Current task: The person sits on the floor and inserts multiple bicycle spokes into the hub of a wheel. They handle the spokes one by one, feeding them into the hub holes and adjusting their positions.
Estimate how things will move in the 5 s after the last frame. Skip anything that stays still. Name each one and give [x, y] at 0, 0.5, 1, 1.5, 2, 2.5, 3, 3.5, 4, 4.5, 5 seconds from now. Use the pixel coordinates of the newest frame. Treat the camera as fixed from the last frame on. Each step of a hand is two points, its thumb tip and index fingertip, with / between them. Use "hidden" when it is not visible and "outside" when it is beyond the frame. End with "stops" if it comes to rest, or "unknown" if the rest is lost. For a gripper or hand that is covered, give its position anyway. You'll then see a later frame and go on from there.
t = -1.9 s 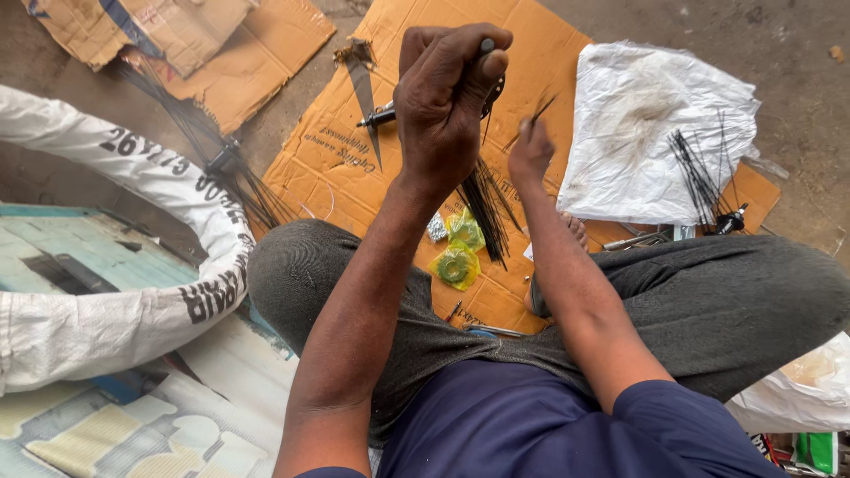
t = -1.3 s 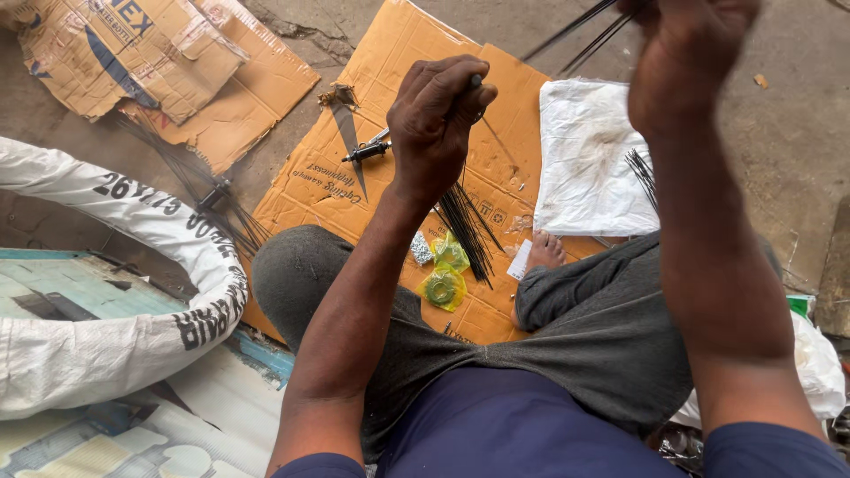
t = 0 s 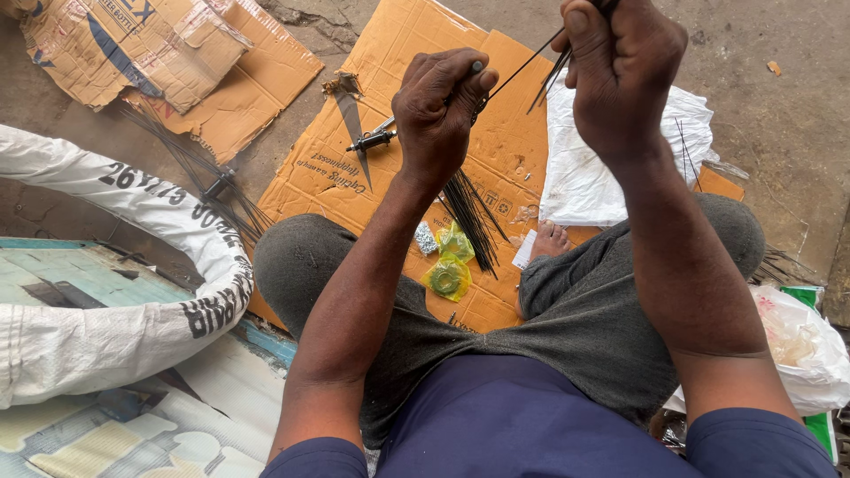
small bunch of black spokes: [568, 42] [565, 43] [555, 36] [508, 51] [558, 40] [571, 12] outside [572, 8] [533, 25] [552, 70] hidden
left hand: [494, 79]/[485, 63] [499, 85]/[490, 67] [499, 88]/[492, 69] [502, 91]/[498, 76] [498, 85]/[495, 69] [494, 84]/[495, 67] [491, 78]/[488, 59] [491, 79]/[490, 61] [485, 76]/[488, 57] [486, 81]/[488, 68] [485, 66]/[491, 46]
right hand: [575, 10]/[563, 21] [556, 20]/[548, 43] [573, 12]/[549, 19] [504, 76]/[524, 86] [583, 3]/[555, 26] outside/[549, 14] outside/[550, 10] [538, 16]/[538, 25] [510, 47]/[533, 67] [546, 20]/[543, 49] [484, 166]/[482, 175]

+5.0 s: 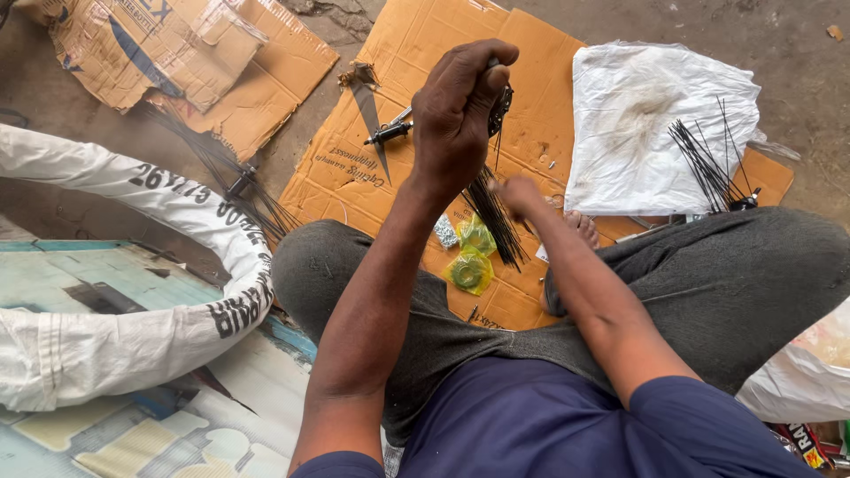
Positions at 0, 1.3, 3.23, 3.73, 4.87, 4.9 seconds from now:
black bicycle wheel hub: [497, 106] [493, 156] hidden [516, 139] [453, 130] [451, 128]
left hand: [503, 73]/[509, 51] [512, 110]/[525, 104] unknown
right hand: [501, 161]/[500, 170] [484, 189]/[479, 161] [522, 88]/[511, 48] [528, 18]/[504, 49] [594, 39]/[590, 43] [594, 39]/[590, 43]

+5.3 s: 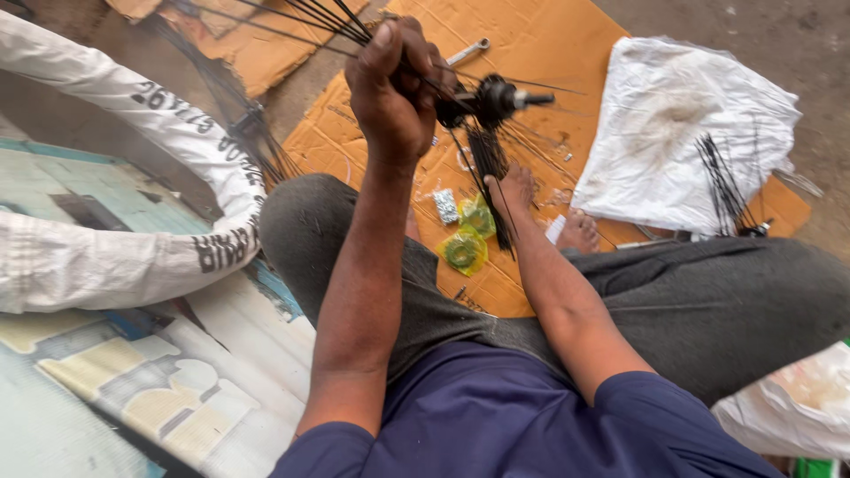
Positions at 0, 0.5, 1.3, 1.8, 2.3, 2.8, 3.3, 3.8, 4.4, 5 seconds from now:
black bicycle wheel hub: [478, 102] [467, 99] [483, 130] [495, 132] [500, 123] stops
bunch of black hooked spokes: hidden hidden [682, 4] [638, 50] outside [734, 60] [654, 84] [655, 79] [664, 93] [654, 90]
left hand: [383, 34]/[414, 72] [382, 24]/[406, 70] [400, 29]/[425, 77] [421, 26]/[442, 72] [436, 31]/[447, 74] [424, 32]/[441, 77] [418, 28]/[440, 71] stops
right hand: [491, 176]/[509, 164] [494, 172]/[498, 167] [665, 12]/[661, 22] [631, 43]/[624, 58] [723, 7]/[702, 6] [705, 62]/[674, 40] [610, 90]/[588, 70] [600, 79]/[582, 65] [620, 91]/[614, 85] [609, 93]/[586, 75]

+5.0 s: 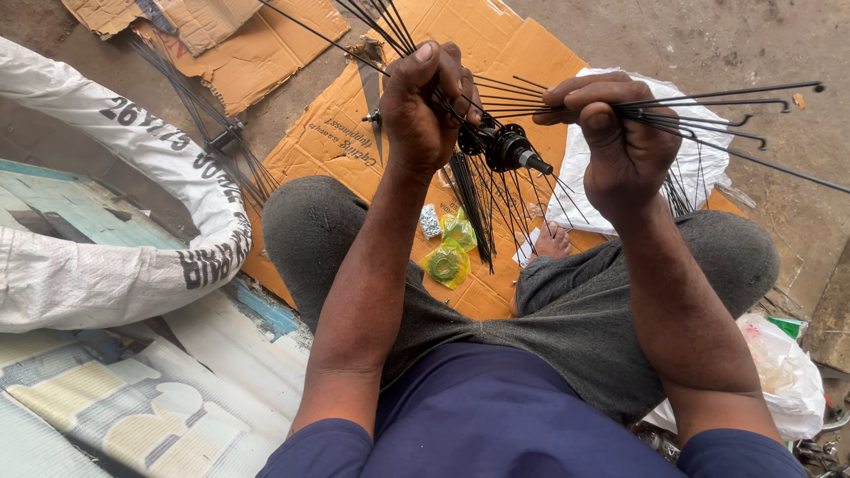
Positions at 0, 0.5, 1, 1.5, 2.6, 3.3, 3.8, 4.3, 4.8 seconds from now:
black bicycle wheel hub: [494, 145] [497, 145] [484, 140] [471, 114] [475, 135] [477, 130] [479, 128] [479, 126] [482, 113]
bunch of black hooked spokes: [632, 113] [631, 111] [584, 122] [740, 135] [752, 112] [741, 114] [724, 109] [669, 108] [612, 119]
left hand: [423, 51]/[442, 91] [424, 49]/[445, 92] [396, 17]/[428, 63] outside/[426, 15] outside/[439, 39] outside/[440, 37] outside/[441, 33] outside/[436, 30] outside/[419, 23]
right hand: [595, 114]/[574, 100] [591, 112]/[572, 98] [548, 121]/[543, 115] [781, 145]/[737, 119] [814, 110]/[750, 95] [765, 124]/[713, 95] [694, 115]/[650, 99] [630, 120]/[598, 105] [597, 97]/[588, 94]

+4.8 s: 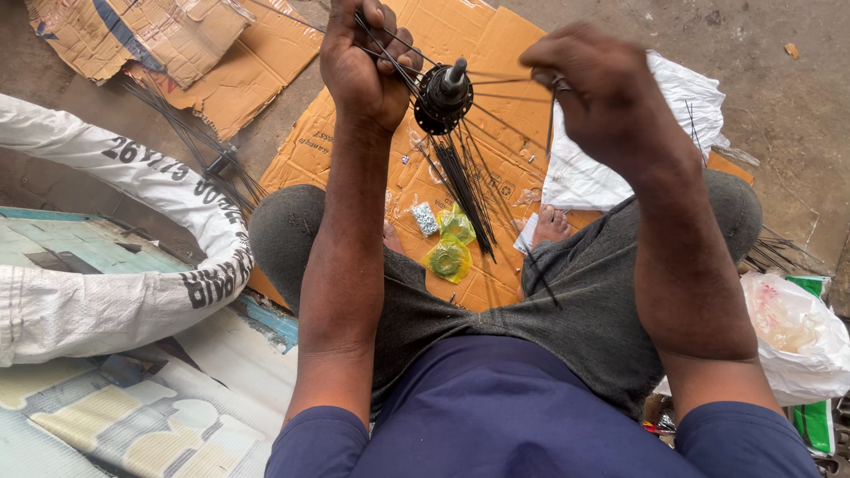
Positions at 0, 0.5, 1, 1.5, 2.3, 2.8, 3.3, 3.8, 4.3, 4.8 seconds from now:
black bicycle wheel hub: [444, 98] [436, 63] [424, 49] [417, 42] [422, 42] [421, 44] [416, 46] [414, 37] stops
bunch of black hooked spokes: [558, 82] [654, 35] [589, 21] [576, 6] outside outside outside outside outside outside
left hand: outside/[369, 20] outside/[344, 34] [281, 4]/[329, 33] [279, 8]/[325, 33] [290, 16]/[333, 38] [283, 22]/[334, 42] [277, 27]/[325, 45] [278, 25]/[327, 39] [278, 28]/[326, 42] [272, 25]/[320, 40]
right hand: [541, 63]/[531, 62] [691, 26]/[651, 28] [560, 16]/[546, 26] [562, 2]/[548, 5] outside outside outside outside outside outside

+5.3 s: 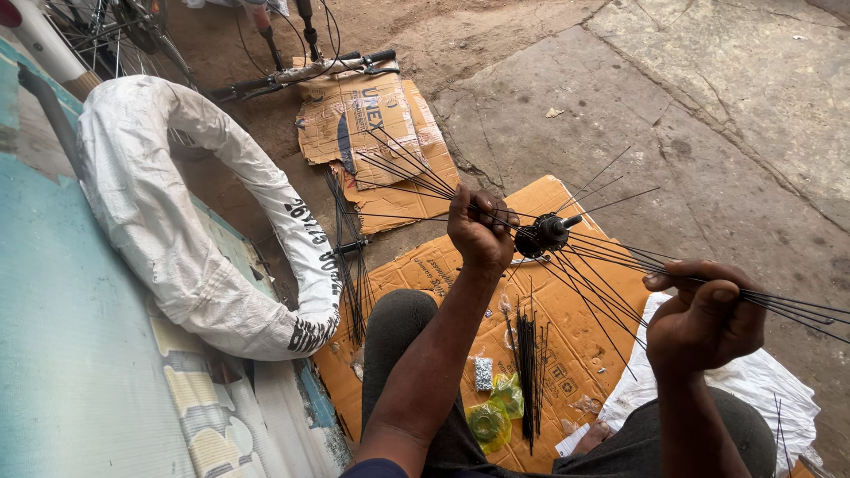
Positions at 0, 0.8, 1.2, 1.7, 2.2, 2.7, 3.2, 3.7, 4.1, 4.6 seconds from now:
bunch of black hooked spokes: [717, 285] [680, 279] [684, 276] [622, 256] [597, 260] [646, 253] [682, 252] [707, 290] [686, 278] [642, 267]
right hand: [730, 289]/[701, 275] [668, 276]/[648, 263] [674, 273]/[652, 264] [595, 247]/[589, 242] [578, 264]/[577, 251] [626, 251]/[619, 253] [675, 248]/[666, 257] [762, 280]/[729, 272] [712, 276]/[687, 272] [622, 270]/[613, 264]

